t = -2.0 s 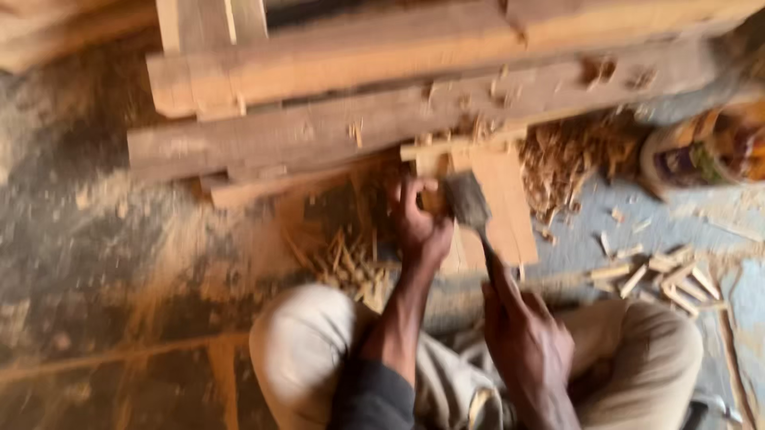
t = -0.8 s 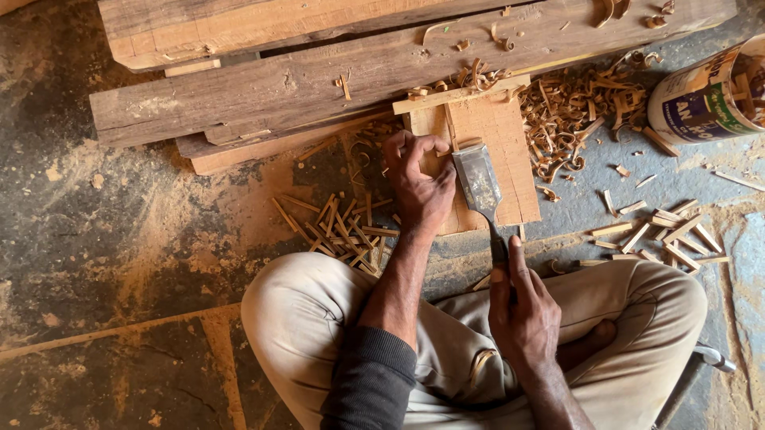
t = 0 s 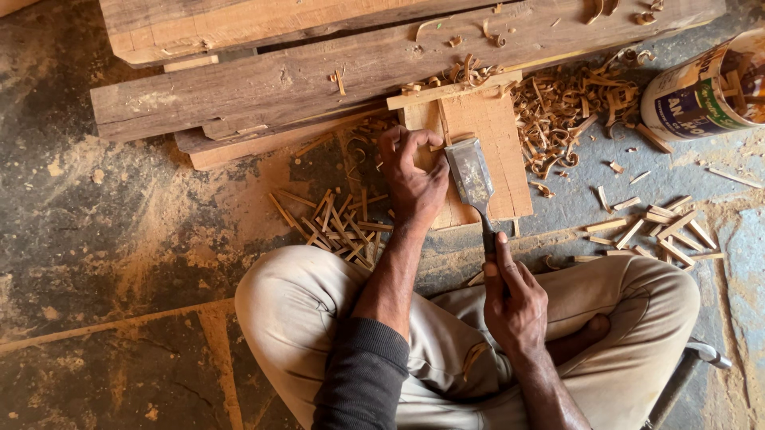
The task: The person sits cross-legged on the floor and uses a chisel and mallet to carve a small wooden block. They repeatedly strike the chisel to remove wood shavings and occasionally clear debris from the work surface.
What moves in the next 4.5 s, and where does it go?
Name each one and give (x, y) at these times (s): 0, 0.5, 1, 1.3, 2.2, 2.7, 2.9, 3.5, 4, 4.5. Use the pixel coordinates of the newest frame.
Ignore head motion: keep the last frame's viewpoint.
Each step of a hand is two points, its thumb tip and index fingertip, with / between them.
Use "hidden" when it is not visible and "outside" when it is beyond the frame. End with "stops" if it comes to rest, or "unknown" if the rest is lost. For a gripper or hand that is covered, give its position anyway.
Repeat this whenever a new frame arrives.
wide chisel with dark handle: (484, 216) (483, 215) (484, 215) (486, 213) (487, 216) (489, 202) (492, 207) (485, 197) (485, 192) (490, 198)
left hand: (449, 154)/(436, 145) (447, 151)/(444, 147) (446, 156)/(453, 154) (451, 155)/(442, 165) (451, 159)/(447, 172) (453, 156)/(456, 158) (450, 159)/(459, 150) (452, 163)/(460, 156) (452, 168)/(461, 141) (462, 147)/(462, 150)
right hand: (490, 266)/(503, 233) (487, 261)/(498, 229) (487, 263)/(500, 229) (487, 261)/(499, 228) (485, 271)/(499, 234) (488, 254)/(501, 212) (494, 262)/(507, 221) (482, 249)/(496, 206) (484, 243)/(498, 200) (487, 251)/(501, 208)

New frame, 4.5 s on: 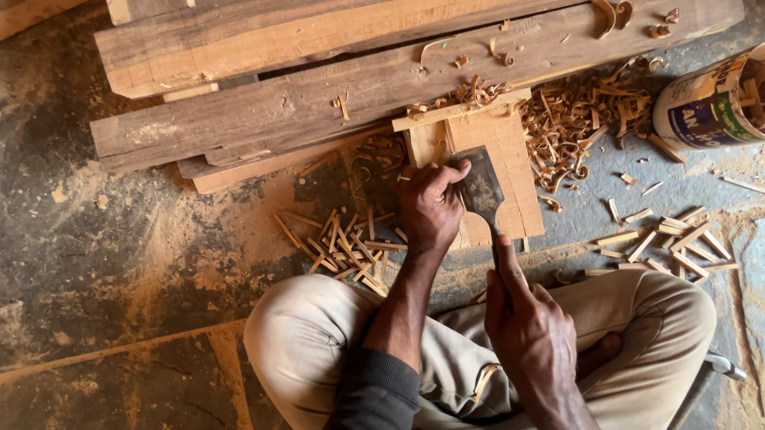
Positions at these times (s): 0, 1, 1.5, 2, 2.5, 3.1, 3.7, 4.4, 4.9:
wide chisel with dark handle: (493, 223) (481, 187) (555, 195) (543, 192) (539, 192) (537, 193) (533, 197) (502, 229) (494, 224)
left hand: (462, 168)/(463, 172) (460, 166)/(462, 167) (450, 156)/(442, 149) (455, 159)/(443, 165) (443, 157)/(434, 172) (448, 157)/(437, 169) (454, 164)/(445, 143) (448, 175)/(445, 146) (460, 169)/(464, 167)
right hand: (490, 278)/(504, 233) (475, 234)/(488, 189) (559, 237)/(554, 208) (549, 240)/(551, 208) (546, 241)/(548, 212) (543, 244)/(549, 213) (543, 248)/(548, 219) (517, 283)/(524, 247) (497, 277)/(510, 234)

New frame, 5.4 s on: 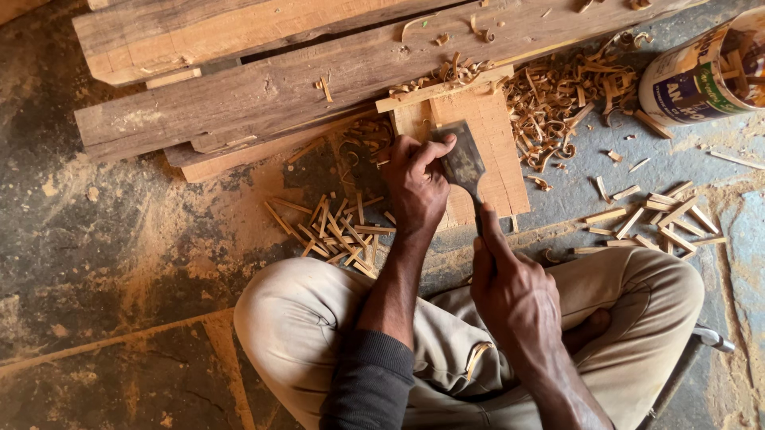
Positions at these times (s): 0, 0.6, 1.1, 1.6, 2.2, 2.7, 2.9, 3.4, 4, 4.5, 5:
wide chisel with dark handle: (475, 196) (462, 165) (524, 174) (522, 156) (488, 162) (442, 170) (445, 167) (476, 169) stops
small wooden peg: (434, 116) hidden hidden (414, 118) hidden hidden hidden hidden hidden hidden hidden
left hand: (443, 154)/(449, 146) (439, 151)/(448, 133) (439, 138)/(430, 128) (397, 126)/(392, 112) (375, 183)/(367, 157) (578, 206)/(580, 197) (608, 206)/(609, 197) (389, 121)/(381, 114) (392, 122)/(401, 111) (416, 149)/(416, 130) (376, 105)/(381, 92)
right hand: (480, 244)/(489, 205) (465, 213)/(474, 175) (544, 216)/(527, 193) (523, 209)/(521, 176) (487, 216)/(496, 178) (448, 224)/(456, 190) (458, 220)/(459, 188) (482, 217)/(477, 183) (493, 223)/(489, 188) stops

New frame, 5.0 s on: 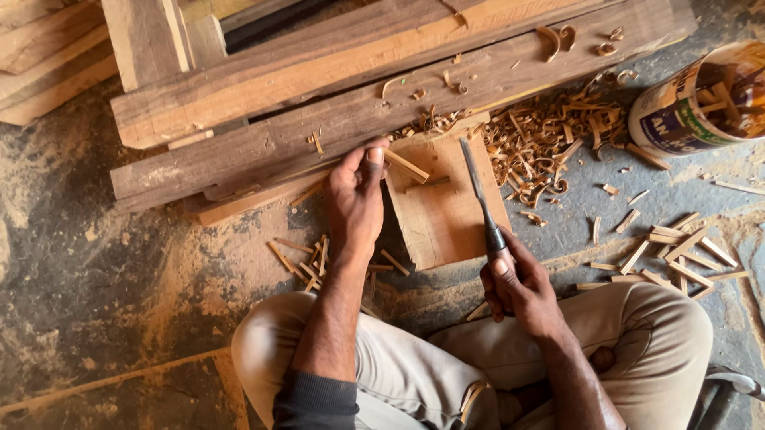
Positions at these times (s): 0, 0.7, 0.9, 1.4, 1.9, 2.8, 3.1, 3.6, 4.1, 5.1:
wide chisel with dark handle: (485, 211) (486, 209) (487, 208) (486, 208) (486, 207) (483, 209) (483, 207) (493, 203) (497, 231) (479, 247)
small wooden peg: (406, 165) (420, 176) (420, 176) (420, 176) hidden hidden hidden hidden (426, 156) (432, 157)
left hand: (379, 156)/(383, 144) (402, 152)/(408, 134) (394, 164)/(401, 155) (401, 159)/(400, 156) (430, 154)/(439, 140) (428, 169)/(414, 157) (422, 159)/(435, 165) (420, 191)/(430, 167) (433, 184)/(422, 181) (435, 190)/(431, 176)
right hand: (497, 263)/(495, 228) (497, 260)/(494, 225) (497, 259)/(495, 224) (496, 259)/(494, 224) (498, 257)/(494, 224) (496, 258)/(493, 224) (497, 256)/(492, 223) (503, 251)/(500, 217) (516, 286)/(525, 248) (492, 304)/(502, 265)

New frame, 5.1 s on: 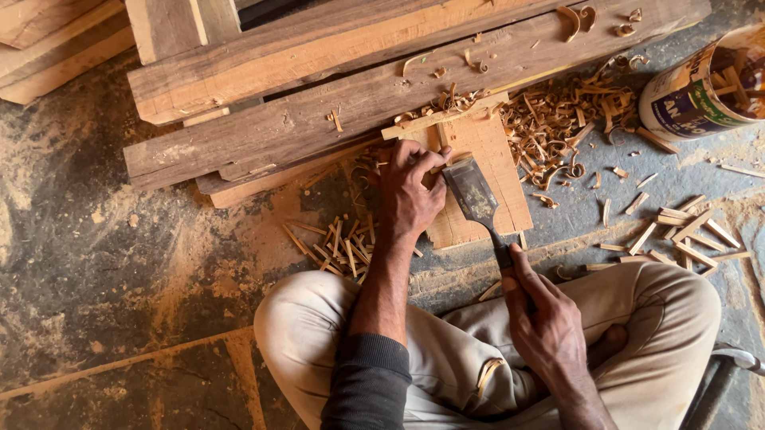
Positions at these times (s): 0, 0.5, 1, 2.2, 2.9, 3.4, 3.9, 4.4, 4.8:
wide chisel with dark handle: (491, 228) (494, 229) (491, 231) (485, 236) (490, 232) (487, 227) (481, 219) (473, 195) (499, 190)
left hand: (446, 173)/(443, 159) (448, 175)/(441, 154) (444, 172)/(439, 183) (439, 181)/(438, 196) (441, 172)/(446, 179) (441, 173)/(441, 186) (443, 177)/(432, 173) (441, 181)/(434, 176) (449, 165)/(437, 157)
right hand: (505, 283)/(514, 245) (507, 281)/(515, 243) (503, 281)/(512, 246) (495, 280)/(504, 248) (500, 282)/(511, 244) (491, 277)/(504, 240) (485, 264)/(496, 226) (478, 234)/(488, 204) (525, 225)/(516, 203)

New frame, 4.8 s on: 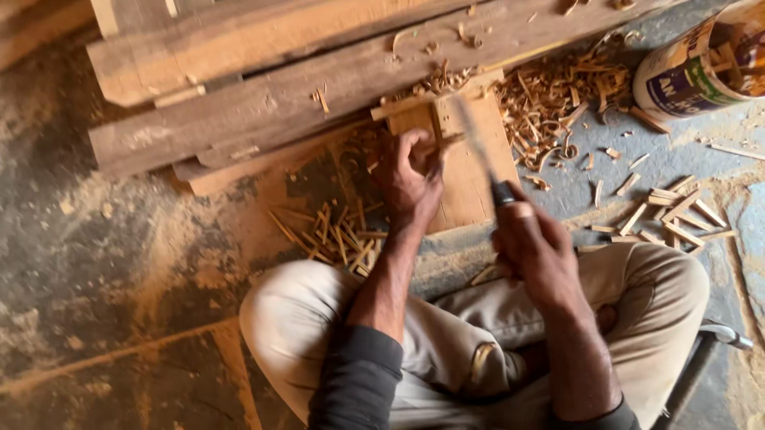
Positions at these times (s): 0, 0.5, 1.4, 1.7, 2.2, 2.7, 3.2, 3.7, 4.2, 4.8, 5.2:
wide chisel with dark handle: (491, 172) (524, 156) (499, 201) (482, 210) (475, 209) (470, 206) (459, 177) (470, 205) (464, 191) (460, 167) (560, 172)
left hand: (440, 146)/(427, 138) (438, 142)/(423, 148) (435, 158)/(424, 132) (434, 160)/(428, 127) (446, 153)/(436, 162) (435, 162)/(431, 152) (439, 164)/(412, 147) (437, 170)/(440, 155) (427, 170)/(440, 151) (439, 146)/(437, 132) (437, 141)/(423, 134)
right hand: (518, 208)/(508, 185) (543, 204)/(532, 179) (520, 261)/(535, 222) (503, 265)/(512, 228) (487, 263)/(500, 227) (480, 255)/(492, 220) (469, 238)/(478, 204) (478, 253)/(490, 217) (472, 240)/(484, 206) (477, 202)/(481, 188) (581, 216)/(554, 207)

